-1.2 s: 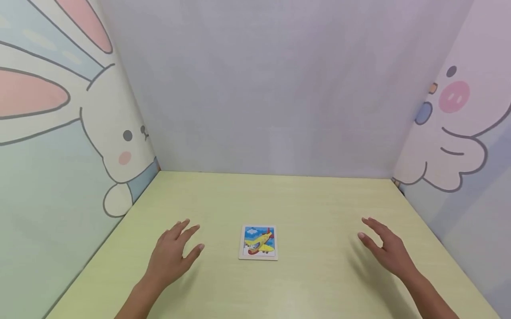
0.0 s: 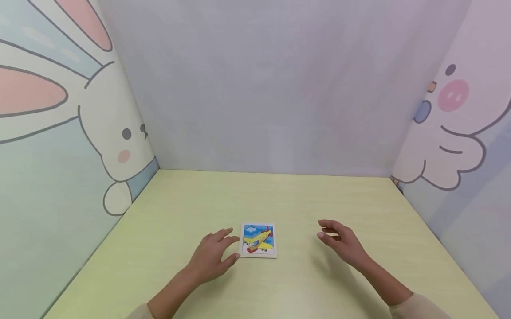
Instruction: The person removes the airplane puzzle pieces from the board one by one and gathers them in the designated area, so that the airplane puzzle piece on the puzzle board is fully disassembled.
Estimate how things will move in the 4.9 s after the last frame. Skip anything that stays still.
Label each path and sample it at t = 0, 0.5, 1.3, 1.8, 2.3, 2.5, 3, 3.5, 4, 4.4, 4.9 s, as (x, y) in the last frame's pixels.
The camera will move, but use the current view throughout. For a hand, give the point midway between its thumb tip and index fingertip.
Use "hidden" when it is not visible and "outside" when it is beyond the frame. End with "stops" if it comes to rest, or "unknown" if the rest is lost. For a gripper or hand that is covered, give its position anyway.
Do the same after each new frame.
left hand: (238, 251) (247, 259) (255, 260) stops
right hand: (321, 231) (306, 232) (283, 234) (271, 236) (261, 230) (258, 229) (250, 228) stops

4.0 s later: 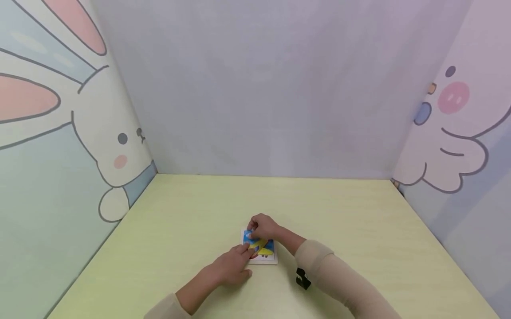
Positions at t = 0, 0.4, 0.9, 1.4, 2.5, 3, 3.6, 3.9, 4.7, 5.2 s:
blue puzzle piece with white cloud: (248, 235) (249, 235) (249, 234) (248, 233) (252, 227) (257, 225) (267, 226) (272, 223) (282, 215) (281, 215)
left hand: (252, 266) (253, 265) (253, 266) (254, 265) (257, 265) (260, 263) (265, 266) stops
right hand: (248, 237) (249, 236) (249, 236) (248, 235) (253, 228) (258, 226) (268, 226) (275, 222) (284, 214) (283, 215)

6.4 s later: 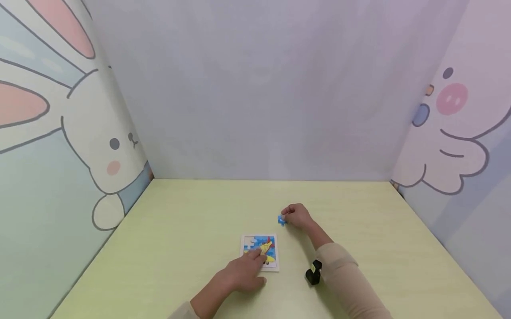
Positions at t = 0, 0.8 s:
right hand: (284, 218) (272, 226)

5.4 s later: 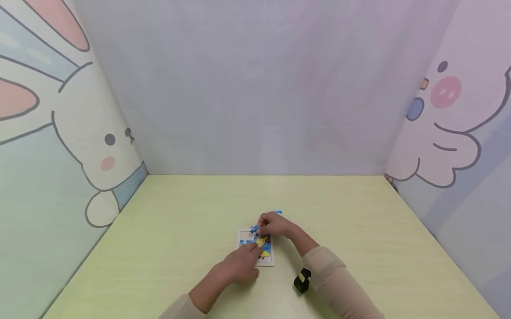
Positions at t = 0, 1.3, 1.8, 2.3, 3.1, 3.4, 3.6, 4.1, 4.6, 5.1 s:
blue sky puzzle piece: (255, 229) (266, 222) (277, 221) (285, 224) (292, 215) stops
left hand: (261, 265) (267, 264) (272, 269) stops
right hand: (258, 233) (269, 224) (280, 223) (289, 224) (296, 213) (295, 213) (295, 213) (296, 214) (298, 216) (290, 220)

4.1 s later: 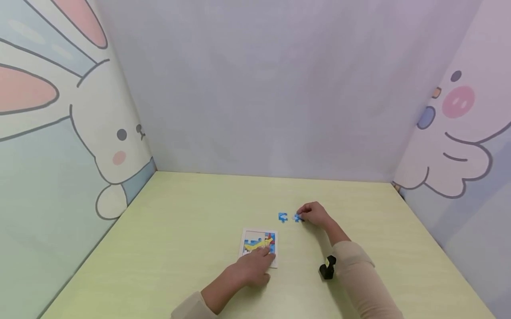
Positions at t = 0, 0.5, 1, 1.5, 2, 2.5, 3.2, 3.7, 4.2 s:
right hand: (301, 216) (303, 218) (295, 222) (289, 226) (283, 226) (276, 236) (273, 239) stops

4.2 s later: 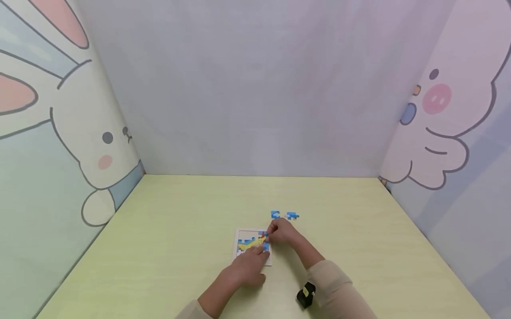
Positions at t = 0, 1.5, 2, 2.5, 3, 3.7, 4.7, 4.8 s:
puzzle piece with red airplane tail: (263, 236) (264, 234) (263, 234) (265, 233) (269, 231) (291, 226) (311, 216) (312, 215)
right hand: (268, 241) (267, 236) (267, 235) (268, 234) (272, 232) (296, 227) (316, 217) (316, 216)

